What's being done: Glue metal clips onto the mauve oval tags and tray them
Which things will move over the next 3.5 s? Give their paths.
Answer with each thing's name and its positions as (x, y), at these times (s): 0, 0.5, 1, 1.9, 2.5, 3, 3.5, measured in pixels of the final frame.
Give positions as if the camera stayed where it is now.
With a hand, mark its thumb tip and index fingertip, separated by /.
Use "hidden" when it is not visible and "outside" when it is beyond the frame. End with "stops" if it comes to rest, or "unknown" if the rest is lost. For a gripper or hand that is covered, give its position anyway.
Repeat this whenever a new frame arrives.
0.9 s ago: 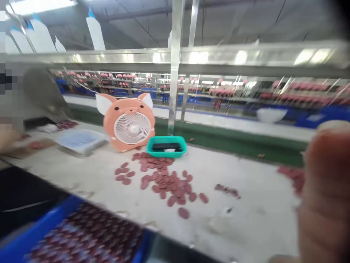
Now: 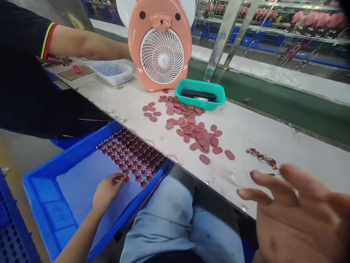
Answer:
translucent glue bottle with needle tip: (244, 178) (244, 178) (244, 178) (241, 200) (239, 216) (244, 232) (253, 258)
mauve oval tag with metal clip: (124, 176) (127, 176) (130, 177) (137, 178) stops
mauve oval tag: (205, 159) (205, 159) (205, 159) (207, 205) (174, 193) (185, 212) (182, 213)

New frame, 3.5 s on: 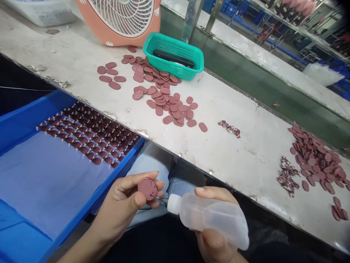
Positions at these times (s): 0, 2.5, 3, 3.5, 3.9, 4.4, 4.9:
translucent glue bottle with needle tip: (209, 216) (208, 138) stops
mauve oval tag: (148, 188) hidden hidden (156, 182) (164, 197) stops
small metal clip: hidden hidden (244, 131) (247, 154) (187, 195) (173, 198) (171, 204)
right hand: (206, 239)/(199, 192) (228, 134)/(233, 124) (238, 129)/(238, 128) (253, 158)/(240, 148) (184, 207)/(185, 196) (174, 204)/(172, 201) (175, 209)/(171, 205)

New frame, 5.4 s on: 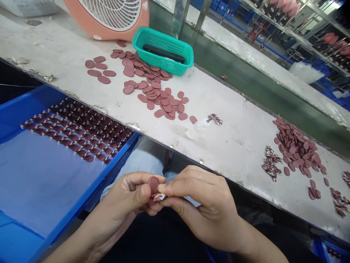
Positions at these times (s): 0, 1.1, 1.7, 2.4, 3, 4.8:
mauve oval tag: (154, 187) (142, 185) (131, 172) (133, 171) (135, 153) hidden
small metal clip: (160, 197) (149, 197) (138, 174) (139, 176) (126, 164) hidden
left hand: (158, 181)/(162, 186) (146, 183)/(153, 188) (131, 167)/(142, 171) (136, 166)/(147, 171) (142, 163)/(134, 166) (131, 133)/(135, 118)
right hand: (164, 200)/(157, 196) (153, 194)/(148, 195) (143, 181)/(140, 167) (141, 178)/(137, 173) (135, 170)/(133, 161) (199, 63)/(202, 60)

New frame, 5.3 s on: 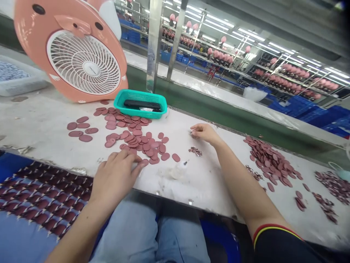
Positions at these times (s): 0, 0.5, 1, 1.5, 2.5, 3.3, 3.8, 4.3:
translucent glue bottle with needle tip: (178, 170) (178, 170) (178, 170) (178, 170) (192, 215) outside outside outside
mauve oval tag: (143, 162) (141, 173) (145, 180) (148, 261) (129, 255) (128, 261) outside outside
small metal clip: (191, 131) (203, 163) hidden hidden hidden hidden hidden hidden
left hand: (143, 162)/(139, 164) (141, 173)/(139, 173) (144, 180)/(144, 178) outside/(144, 260) outside/(135, 239) outside/(132, 243) outside/(132, 246) outside/(131, 247)
right hand: (190, 130)/(191, 129) (202, 169)/(199, 161) (158, 194)/(155, 182) (154, 257)/outside (187, 227)/(188, 199) (190, 260)/(176, 245) outside/(177, 246) outside/(178, 244)

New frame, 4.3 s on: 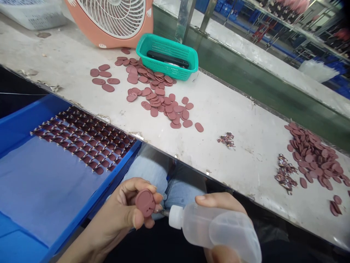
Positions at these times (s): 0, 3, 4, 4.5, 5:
translucent glue bottle with needle tip: (215, 229) (201, 139) stops
mauve oval tag: (145, 203) hidden (154, 212) (154, 212) (153, 209)
small metal clip: hidden (284, 105) (165, 207) (162, 208) (159, 209)
right hand: (220, 243)/(201, 202) (282, 102)/(270, 103) (164, 219)/(164, 208) (163, 218)/(162, 214) (163, 216)/(159, 215)

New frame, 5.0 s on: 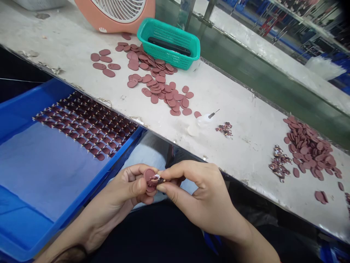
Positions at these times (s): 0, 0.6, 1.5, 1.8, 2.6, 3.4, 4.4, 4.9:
mauve oval tag: (151, 180) (148, 180) (145, 183) (146, 182) (144, 177) (140, 172) (90, 156) hidden
small metal clip: (156, 179) (153, 185) (151, 191) (152, 188) (149, 175) (144, 171) (94, 156) hidden
left hand: (147, 180)/(152, 180) (147, 185)/(153, 180) (145, 188)/(151, 186) (146, 187)/(153, 179) (140, 174)/(150, 171) (135, 169)/(147, 168) (97, 159)/(92, 159) unknown
right hand: (160, 185)/(156, 183) (158, 189)/(155, 189) (156, 195)/(150, 195) (157, 191)/(152, 190) (154, 191)/(157, 154) (144, 177)/(142, 177) unknown

